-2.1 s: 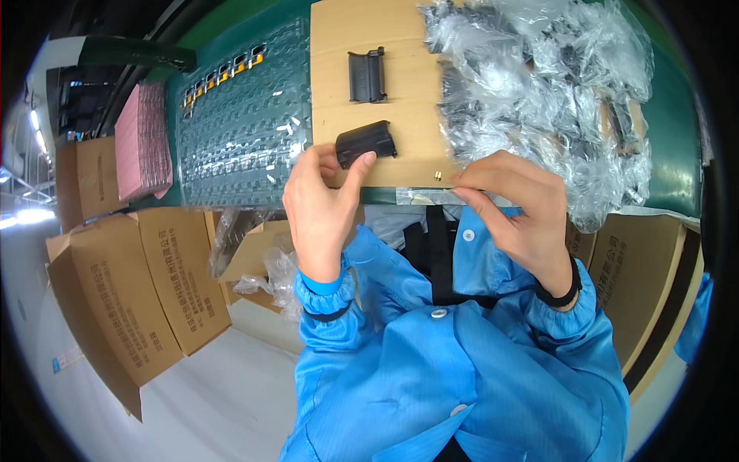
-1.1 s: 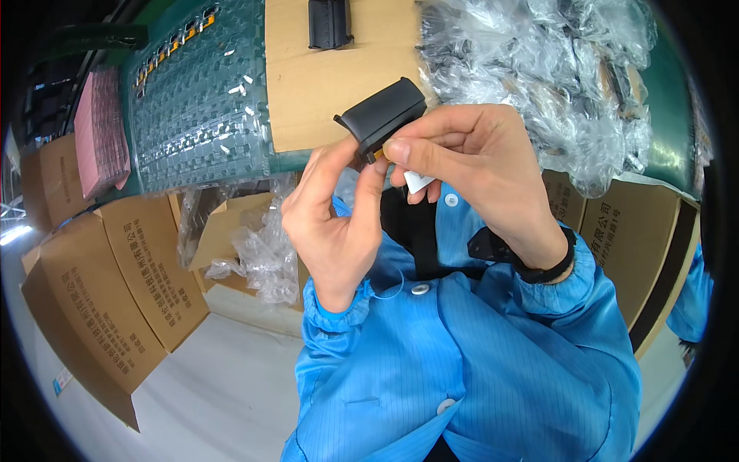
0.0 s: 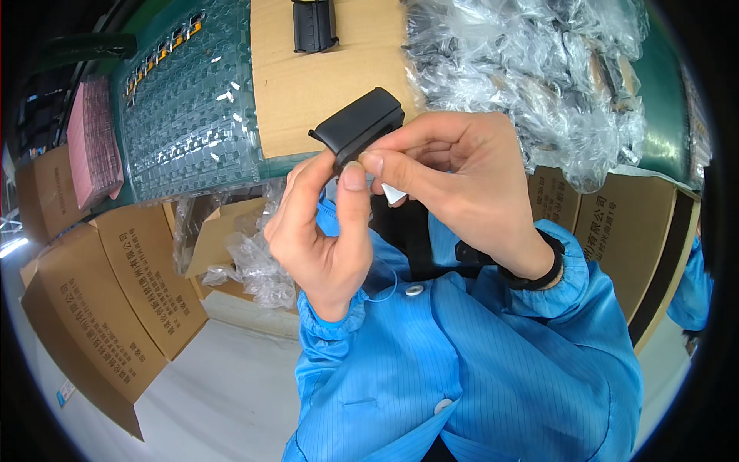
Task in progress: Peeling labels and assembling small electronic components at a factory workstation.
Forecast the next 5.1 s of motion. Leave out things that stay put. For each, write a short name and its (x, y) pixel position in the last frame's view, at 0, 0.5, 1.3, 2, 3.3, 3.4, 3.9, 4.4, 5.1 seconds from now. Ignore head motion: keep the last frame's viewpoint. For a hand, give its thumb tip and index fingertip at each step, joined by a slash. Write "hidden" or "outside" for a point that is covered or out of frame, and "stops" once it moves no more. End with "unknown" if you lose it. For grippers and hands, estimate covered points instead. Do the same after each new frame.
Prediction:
black plastic housing: (358, 122) (363, 125) (365, 124) (358, 130) (350, 95) stops
white display module with orange flex cable: (390, 191) (384, 180) (374, 163) (367, 170) (361, 129) (361, 127) (374, 118) (364, 114) (364, 114)
left hand: (350, 174)/(336, 150) (326, 179)/(315, 144) (303, 166)/(321, 138) (322, 157)/(328, 139) (342, 141)/(338, 139) (341, 140)/(336, 141) (356, 122)/(354, 108) (346, 135)/(346, 128) (243, 239)/(226, 229)
right hand: (375, 161)/(374, 152) (368, 162)/(396, 113) (400, 119)/(394, 135) (394, 121)/(384, 141) (369, 143)/(358, 160) (368, 139)/(357, 158) (376, 133)/(377, 145) (367, 132)/(372, 150) (371, 125)/(373, 142)

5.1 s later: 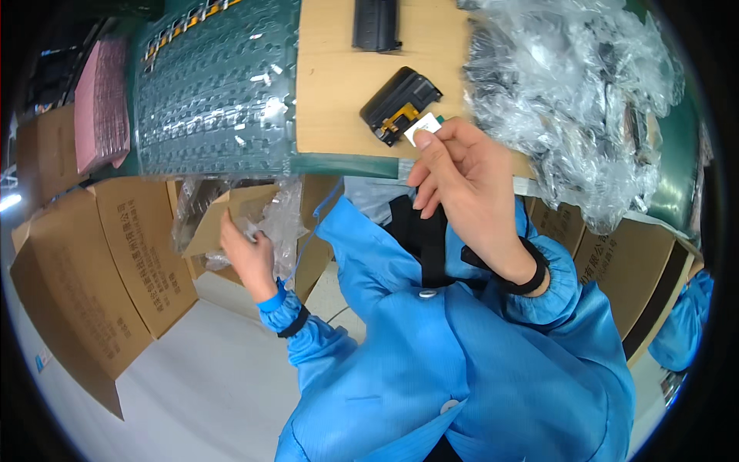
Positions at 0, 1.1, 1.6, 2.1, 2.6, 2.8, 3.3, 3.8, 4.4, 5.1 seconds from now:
black plastic housing: (398, 102) (414, 143) (436, 138) (450, 133) (468, 111) (494, 88) (538, 103) hidden outside outside
white display module with orange flex cable: (415, 124) (421, 172) (431, 178) (457, 162) (473, 147) (502, 125) (508, 117) hidden outside outside
left hand: (250, 224)/(233, 212) (365, 172)/(354, 131) (409, 202)/(385, 159) (423, 157)/(388, 157) (452, 132)/(412, 131) (485, 100)/(446, 98) (527, 131)/(478, 93) (335, 184)/(354, 193) (285, 110)/(275, 76) outside/(220, 2)
right hand: (422, 136)/(418, 153) (448, 198)/(444, 180) (467, 187)/(479, 164) (479, 172)/(507, 140) (498, 132)/(494, 128) (519, 108)/(512, 103) (566, 130)/(568, 126) unknown

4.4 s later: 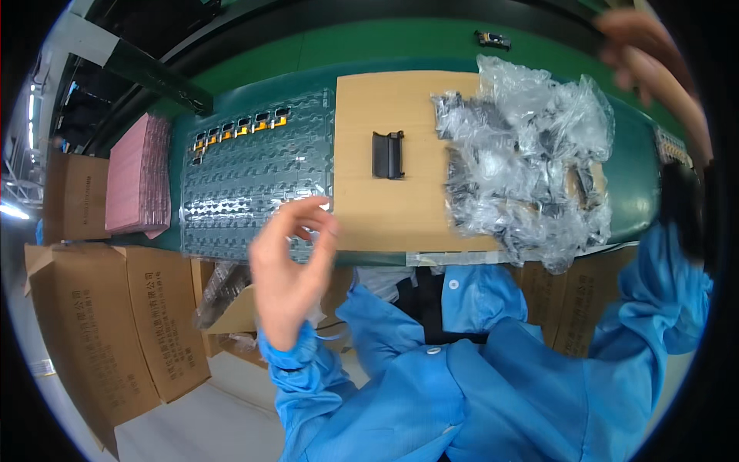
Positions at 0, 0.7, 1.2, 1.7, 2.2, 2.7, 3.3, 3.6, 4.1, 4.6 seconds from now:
black plastic housing: (388, 155) (376, 150) (374, 192) (391, 190) (391, 190) (391, 190) (391, 190) (391, 190) (391, 190) (364, 189)
white display module with orange flex cable: (281, 117) (268, 119) (260, 120) (391, 273) (432, 268) (444, 256) (455, 259) (443, 269) (450, 240) (484, 249)
left hand: (333, 225)/(326, 203) (263, 112)/(250, 117) (256, 109)/(251, 113) (366, 275)/(361, 274) (414, 278)/(397, 261) (428, 258)/(425, 249) (439, 261)/(437, 253) (359, 287)/(356, 282) (257, 322)/(256, 325) (367, 205)/(354, 207)
right hand: (621, 61)/(596, 36) (361, 207)/(362, 175) (385, 225)/(377, 198) (417, 241)/(403, 256) (430, 252)/(419, 252) (449, 242)/(441, 235) (455, 246)/(445, 242) (440, 257)/(435, 262) (451, 228)/(443, 233) (496, 241)/(487, 237)

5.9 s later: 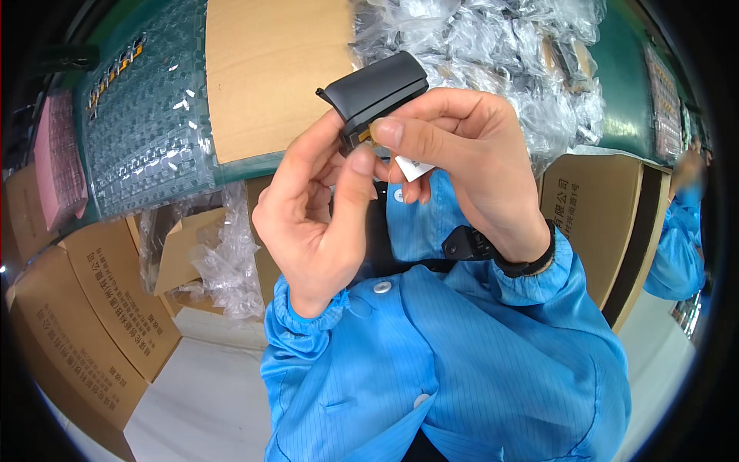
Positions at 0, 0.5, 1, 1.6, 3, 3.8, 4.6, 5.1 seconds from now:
black plastic housing: (374, 92) (325, 96) (343, 85) (328, 81) (300, 98) (296, 104) (299, 95) (299, 95)
white display module with orange flex cable: (404, 161) (343, 133) (356, 113) (357, 107) (304, 139) (301, 127) (302, 123) (319, 121)
left hand: (360, 155)/(344, 108) (295, 147)/(291, 115) (312, 144)/(309, 110) (293, 144)/(299, 113) (247, 123)/(264, 109) (257, 120)/(242, 119) (274, 138)/(273, 139) (301, 122)/(298, 112)
right hand: (387, 125)/(382, 137) (386, 117)/(406, 66) (336, 130)/(346, 94) (314, 122)/(326, 82) (320, 103)/(314, 127) (307, 137)/(302, 148) (307, 135)/(308, 149) (315, 137)/(315, 141)

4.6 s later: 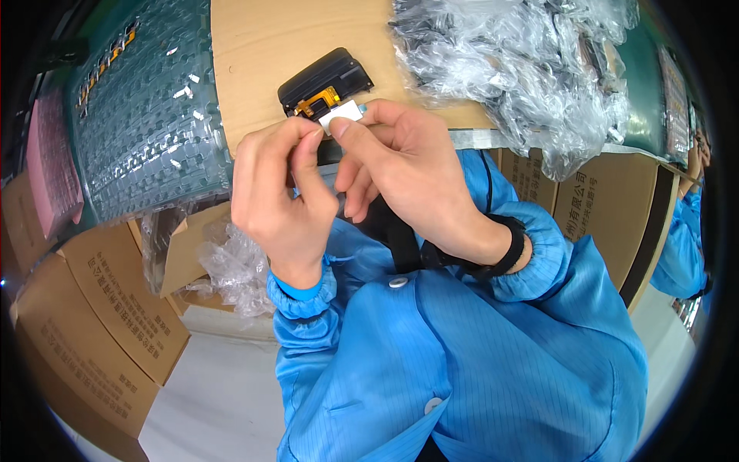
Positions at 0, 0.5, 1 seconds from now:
white display module with orange flex cable: (334, 111) (353, 109) (355, 111)
left hand: (301, 129)/(299, 129) (333, 110)/(330, 98) (332, 112)/(335, 103)
right hand: (340, 124)/(338, 140) (348, 128)/(345, 131) (349, 132)/(352, 141)

